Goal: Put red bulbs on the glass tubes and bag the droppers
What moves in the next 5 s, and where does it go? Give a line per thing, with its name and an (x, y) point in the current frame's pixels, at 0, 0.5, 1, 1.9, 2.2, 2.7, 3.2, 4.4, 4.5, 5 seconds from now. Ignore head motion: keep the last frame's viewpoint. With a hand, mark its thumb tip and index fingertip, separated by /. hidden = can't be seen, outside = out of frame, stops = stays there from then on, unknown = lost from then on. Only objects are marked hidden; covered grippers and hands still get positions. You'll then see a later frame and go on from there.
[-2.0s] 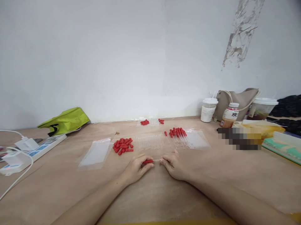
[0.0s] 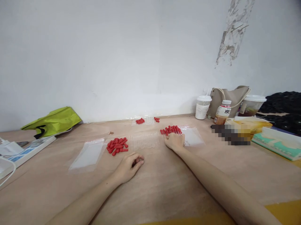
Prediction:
red rubber bulb: hidden hidden hidden (144, 160) (144, 159) (145, 163) (143, 165) (145, 164) (144, 163) (170, 129)
clear glass tube: hidden hidden hidden (155, 156) (155, 157) (156, 162) (154, 162) (154, 162) (154, 161) hidden
red rubber bulb: hidden hidden hidden (85, 178) (85, 178) (85, 178) (85, 178) (85, 178) (85, 178) (120, 154)
left hand: (142, 161)/(144, 161) (140, 159)/(141, 159) (127, 150)/(126, 150) (148, 161)/(149, 162) (147, 161)/(148, 163) (148, 163)/(150, 167) (148, 166)/(149, 167) (149, 165)/(150, 165) (149, 163)/(149, 164) (126, 153)/(123, 153)
right hand: (165, 135)/(169, 141) (160, 136)/(161, 136) (158, 137)/(160, 138) (162, 160)/(157, 159) (162, 160)/(157, 160) (161, 161)/(156, 162) (160, 161)/(160, 165) (157, 161)/(159, 167) (157, 161)/(159, 166) (170, 131)/(171, 136)

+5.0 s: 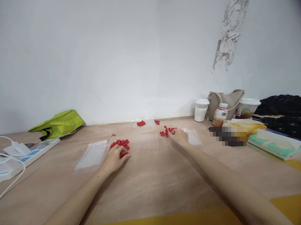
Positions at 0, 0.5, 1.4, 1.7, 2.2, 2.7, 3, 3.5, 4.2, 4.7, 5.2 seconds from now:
red rubber bulb: (124, 154) (125, 152) (136, 154) (138, 155) (148, 159) (149, 161) (150, 163) (150, 166) (148, 170) stops
clear glass tube: hidden hidden hidden (164, 141) (161, 155) (159, 161) (159, 162) (159, 164) (158, 167) stops
left hand: (129, 154)/(126, 154) (125, 152)/(126, 152) (138, 157)/(141, 155) (142, 155)/(139, 156) (149, 159)/(151, 161) (151, 161)/(152, 161) (151, 163)/(154, 165) (153, 166)/(155, 169) (154, 169)/(154, 172) (155, 174)/(154, 171) (154, 169)/(155, 170)
right hand: (171, 133)/(172, 138) (166, 135)/(169, 139) (157, 139)/(160, 138) (164, 141)/(164, 144) (165, 158)/(164, 160) (164, 162)/(163, 164) (165, 162)/(162, 166) (165, 163)/(163, 166) (161, 167)/(165, 173) stops

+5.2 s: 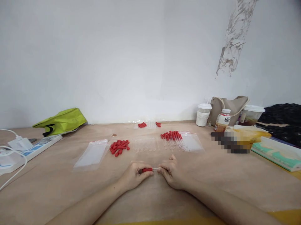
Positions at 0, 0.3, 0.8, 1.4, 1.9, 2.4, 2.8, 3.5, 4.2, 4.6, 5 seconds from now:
red rubber bulb: (147, 170) (146, 168) (171, 136) (170, 134) (170, 134) hidden hidden hidden hidden hidden hidden
clear glass tube: (157, 169) (156, 168) (173, 142) hidden hidden hidden hidden hidden hidden hidden hidden
clear glass tube: hidden hidden hidden hidden hidden hidden (160, 132) (172, 149) (166, 155) (156, 159) (155, 163)
left hand: (153, 171)/(154, 172) (153, 171)/(152, 173) (145, 166)/(147, 158) (145, 167)/(147, 164) (145, 167)/(147, 164) (145, 166)/(147, 165) (140, 159)/(140, 159) (132, 149)/(136, 148) (146, 163)/(148, 163) (149, 163)/(149, 163) (149, 164)/(149, 165)
right hand: (160, 168)/(162, 175) (159, 169)/(159, 174) (171, 143)/(173, 148) (168, 138)/(170, 143) (167, 138)/(170, 143) (159, 142)/(159, 142) (161, 135)/(163, 137) (176, 151)/(175, 153) (170, 158)/(166, 158) (161, 160)/(157, 161) (161, 164)/(158, 166)

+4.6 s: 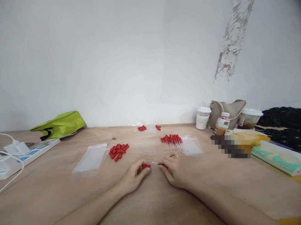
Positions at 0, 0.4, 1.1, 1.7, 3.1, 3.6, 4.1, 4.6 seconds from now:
red rubber bulb: (146, 166) (147, 168) (147, 174) (146, 171) (166, 139) hidden hidden hidden
clear glass tube: (157, 164) (156, 168) (156, 173) (155, 171) hidden hidden hidden hidden
red rubber bulb: hidden hidden hidden hidden hidden (114, 151) (135, 158) (143, 165)
clear glass tube: hidden hidden hidden hidden hidden hidden (155, 149) (161, 156)
left hand: (149, 168)/(149, 168) (150, 169)/(150, 171) (151, 174)/(152, 177) (151, 172)/(152, 173) (146, 171)/(148, 170) (119, 150)/(120, 149) (133, 157)/(133, 158) (145, 165)/(146, 168)
right hand: (162, 166)/(158, 166) (162, 169)/(159, 171) (161, 172)/(160, 176) (158, 171)/(160, 175) (164, 144)/(164, 146) (155, 146)/(157, 143) (155, 146)/(157, 143) (166, 159)/(162, 158)

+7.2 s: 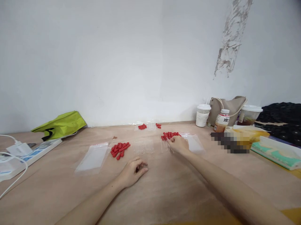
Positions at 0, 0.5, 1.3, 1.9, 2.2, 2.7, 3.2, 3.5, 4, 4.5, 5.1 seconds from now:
red rubber bulb: hidden hidden hidden (119, 150) (138, 153) (148, 163) (151, 165) (151, 168) (151, 172) (150, 167) (163, 136)
clear glass tube: hidden hidden (161, 148) (168, 155) (167, 152) (160, 158) (158, 164) (158, 168) (158, 170) (157, 167) (164, 144)
left hand: (146, 168)/(147, 166) (146, 169)/(148, 166) (136, 154)/(136, 156) (122, 147)/(122, 150) (135, 154)/(137, 155) (148, 163)/(151, 164) (151, 166)/(152, 167) (153, 169)/(152, 176) (154, 172)/(154, 177) (153, 169)/(154, 170) (146, 165)/(147, 165)
right hand: (169, 140)/(170, 146) (165, 139)/(168, 144) (162, 145)/(163, 147) (171, 157)/(171, 159) (173, 156)/(169, 155) (165, 161)/(161, 163) (163, 165)/(157, 166) (162, 167)/(158, 170) (162, 170)/(160, 173) (160, 168)/(158, 172) (166, 143)/(167, 148)

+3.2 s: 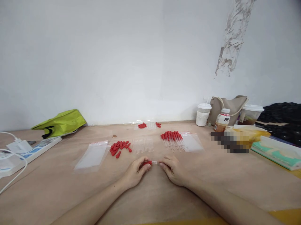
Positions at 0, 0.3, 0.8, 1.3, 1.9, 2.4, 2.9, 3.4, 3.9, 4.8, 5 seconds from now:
red rubber bulb: (148, 162) (149, 166) (149, 170) (147, 165) (162, 135) (157, 135) stops
clear glass tube: (157, 162) (157, 166) (157, 169) (155, 166) (164, 143) hidden hidden hidden hidden (160, 145) (160, 145)
red rubber bulb: hidden hidden hidden hidden hidden hidden hidden (130, 150) (133, 148) (146, 163) (147, 167)
clear glass tube: hidden hidden hidden hidden hidden hidden hidden (151, 146) (155, 140) (155, 163) (155, 166)
left hand: (150, 164)/(151, 166) (152, 168)/(151, 175) (153, 171)/(152, 175) (152, 168)/(153, 169) (145, 164)/(146, 163) (145, 164)/(146, 164) (140, 159)/(140, 159) (132, 151)/(132, 150) (132, 150)/(135, 145) (148, 165)/(151, 166) (149, 167)/(151, 172)
right hand: (162, 164)/(156, 165) (161, 166)/(157, 169) (161, 169)/(159, 172) (159, 167)/(156, 170) (166, 142)/(166, 146) (162, 142)/(163, 144) (157, 140)/(159, 142) (153, 143)/(155, 141) (156, 143)/(157, 143) (162, 164)/(157, 164) (162, 164)/(158, 167)

